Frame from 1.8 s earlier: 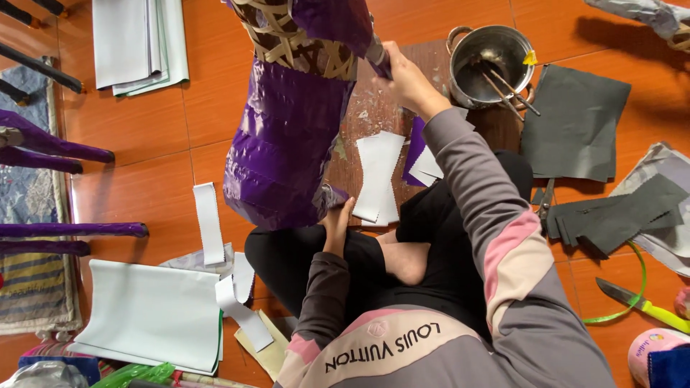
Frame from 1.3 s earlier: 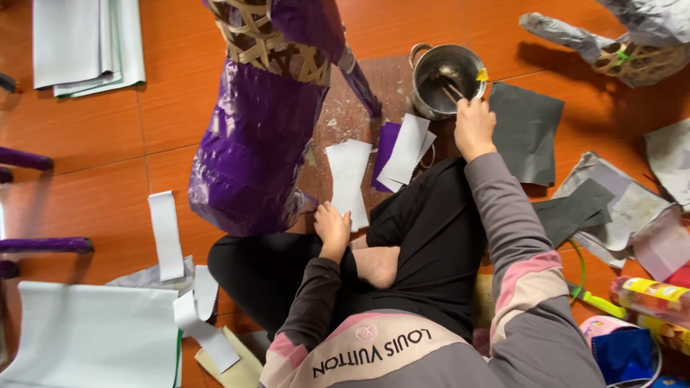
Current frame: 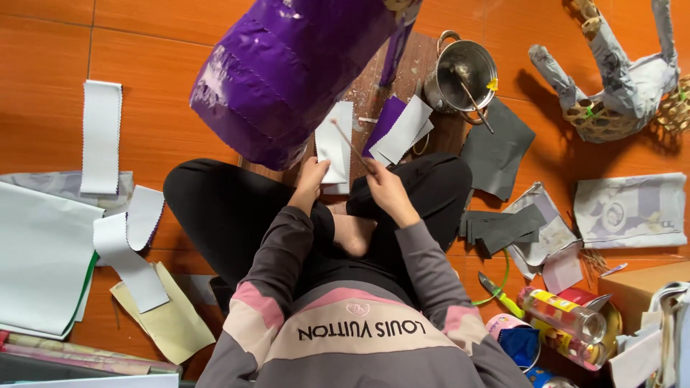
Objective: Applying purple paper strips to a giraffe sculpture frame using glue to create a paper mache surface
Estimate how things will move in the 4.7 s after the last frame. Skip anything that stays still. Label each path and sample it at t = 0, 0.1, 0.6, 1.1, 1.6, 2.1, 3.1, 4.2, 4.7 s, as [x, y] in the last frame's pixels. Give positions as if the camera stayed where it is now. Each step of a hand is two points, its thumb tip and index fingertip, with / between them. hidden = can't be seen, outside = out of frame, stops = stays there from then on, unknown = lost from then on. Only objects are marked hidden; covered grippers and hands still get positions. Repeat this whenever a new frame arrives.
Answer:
wooden glue stick: [351, 147] [342, 141] [331, 164] [344, 191] [371, 188] [336, 117] [333, 124] [487, 113] [487, 113]
purple paper strip with white back: [331, 149] [332, 150] [332, 160] [329, 139] [327, 133] [324, 137] [324, 142] [365, 134] [348, 70]
left hand: [333, 160]/[323, 158] [334, 162]/[322, 159] [334, 166]/[328, 164] [327, 153]/[330, 151] [322, 157]/[323, 155] [324, 162]/[322, 162] [324, 172]/[313, 166] [383, 162]/[392, 157] [309, 25]/[311, 21]
right hand: [371, 174]/[365, 160] [365, 167]/[356, 149] [356, 197]/[348, 177] [362, 221]/[361, 214] [380, 212]/[381, 204] [344, 145]/[341, 129] [347, 154]/[341, 133] [384, 164]/[384, 132] [432, 78]/[421, 78]

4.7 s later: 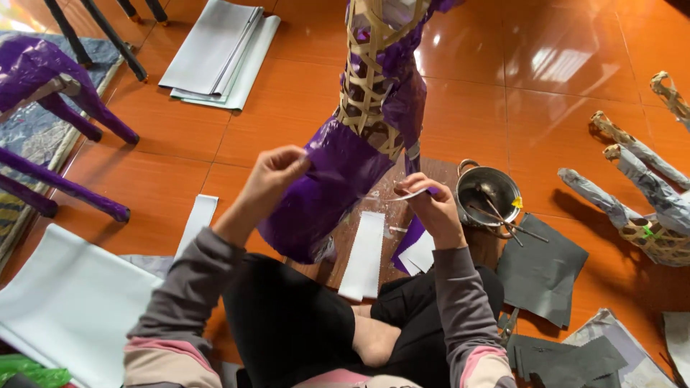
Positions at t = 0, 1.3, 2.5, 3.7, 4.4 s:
wooden glue stick: [515, 227] [515, 227] [515, 227] [515, 227] [490, 201]
purple paper strip with white back: [361, 189] [360, 140] stops
left hand: [315, 162]/[318, 160] [345, 103]/[342, 113] [345, 81]/[355, 114] [360, 285]/[344, 272] [366, 272]/[351, 255]
right hand: [417, 194]/[410, 194] [399, 157]/[396, 162] [388, 171]/[400, 149] [405, 263]/[407, 265] [489, 207]/[490, 208]

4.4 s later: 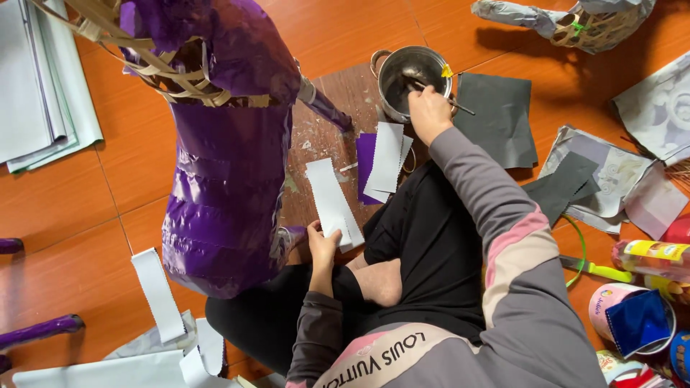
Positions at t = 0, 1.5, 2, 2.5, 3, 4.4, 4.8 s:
wooden glue stick: [418, 91] [321, 203] [343, 258] [358, 234] [313, 189] [414, 119] [414, 119]
purple paper strip with white back: [330, 203] [328, 218] [322, 208] [319, 202] [319, 205] [324, 214] [327, 224]
left hand: [341, 231]/[319, 223] [328, 229]/[327, 226] [327, 225]/[329, 222] [323, 224]/[325, 224] [324, 228]/[324, 230] [328, 234]/[327, 230] [328, 232]/[325, 231]
right hand: [420, 100]/[421, 99] [338, 210]/[324, 199] [377, 274]/[368, 261] [383, 257]/[377, 240] [336, 212]/[326, 196] [384, 174]/[376, 170] [349, 250]/[347, 250]

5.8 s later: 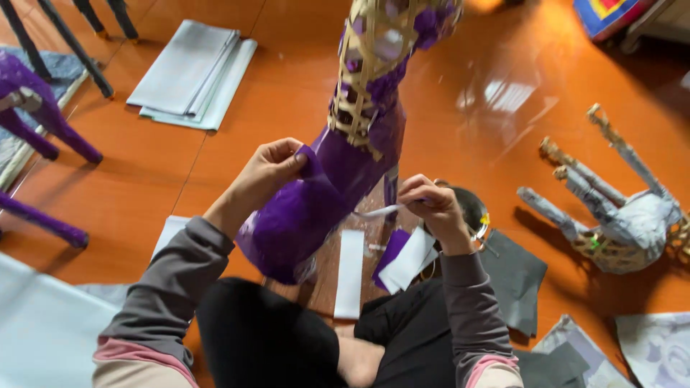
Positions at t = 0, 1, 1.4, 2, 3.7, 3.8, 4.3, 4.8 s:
purple paper strip with white back: [343, 196] [359, 152] [358, 150] [356, 150] hidden hidden hidden hidden
purple paper strip with white back: [410, 259] [410, 259] [410, 259] [410, 259] [410, 259] [411, 254] [405, 257] [355, 265]
left hand: [310, 157]/[312, 158] [334, 96]/[336, 108] [339, 97]/[341, 110] [350, 98]/[354, 102] unknown
right hand: [402, 208]/[401, 205] [399, 167]/[392, 165] [392, 147]/[395, 158] [388, 152]/[411, 122] [413, 240]/[413, 230] [395, 273]/[394, 265] [370, 286]/[381, 269] [423, 249]/[421, 245]

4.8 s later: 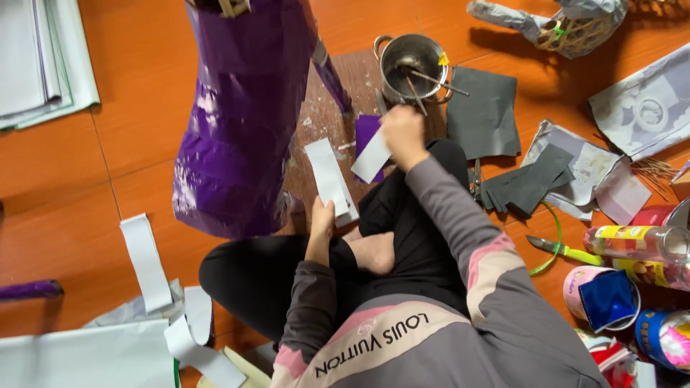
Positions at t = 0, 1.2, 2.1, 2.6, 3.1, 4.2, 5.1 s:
wooden glue stick: [416, 96] [331, 183] [347, 225] [318, 185] [327, 175] [408, 106] [408, 106]
purple paper strip with white back: [328, 178] [321, 182] [324, 184] [324, 187] [321, 188] [321, 191] [336, 203]
left hand: [334, 198]/[328, 192] [326, 195]/[324, 192] [327, 199]/[328, 198] [325, 202]/[326, 201] [325, 205]/[325, 203] [324, 206]/[321, 206] [323, 211]/[319, 204]
right hand: [386, 130]/[382, 126] [363, 196]/[356, 186] [377, 238]/[375, 229] [354, 204]/[343, 190] [358, 198]/[345, 185] [390, 154]/[389, 140] [344, 195]/[339, 194]

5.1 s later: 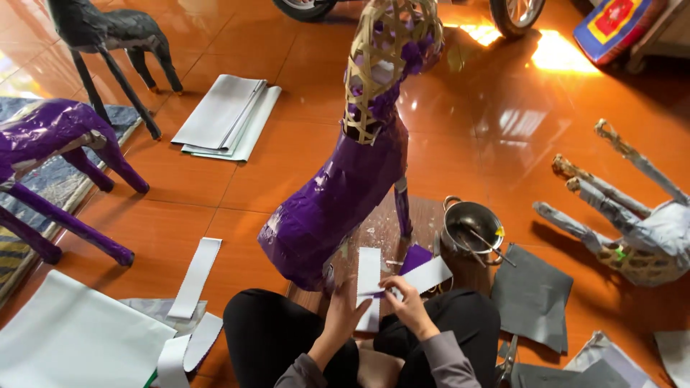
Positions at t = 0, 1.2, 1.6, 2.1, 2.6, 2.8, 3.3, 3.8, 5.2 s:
wooden glue stick: [472, 251] hidden hidden hidden hidden hidden hidden hidden [483, 236]
purple paper strip with white back: [375, 293] [364, 151] [362, 148] [369, 142] [370, 138] [366, 137] [366, 137] [374, 138] [374, 138]
purple paper strip with white back: [425, 276] [425, 276] [425, 276] [425, 276] [425, 276] [425, 276] [425, 276] [425, 276] [391, 298]
left hand: [361, 296]/[361, 288] [332, 113]/[340, 118] [331, 108]/[336, 111] [350, 104]/[354, 111] [339, 102]/[345, 95] [342, 94]/[362, 90] [341, 96]/[361, 94] [325, 100]/[355, 98] [371, 297]/[368, 290]
right hand: [384, 290]/[380, 286] [397, 156]/[396, 159] [392, 143]/[396, 149] [390, 141]/[414, 110] [397, 130]/[412, 99] [390, 125]/[407, 90] [389, 138]/[407, 101] [410, 150]/[423, 123] [477, 243]/[478, 245]

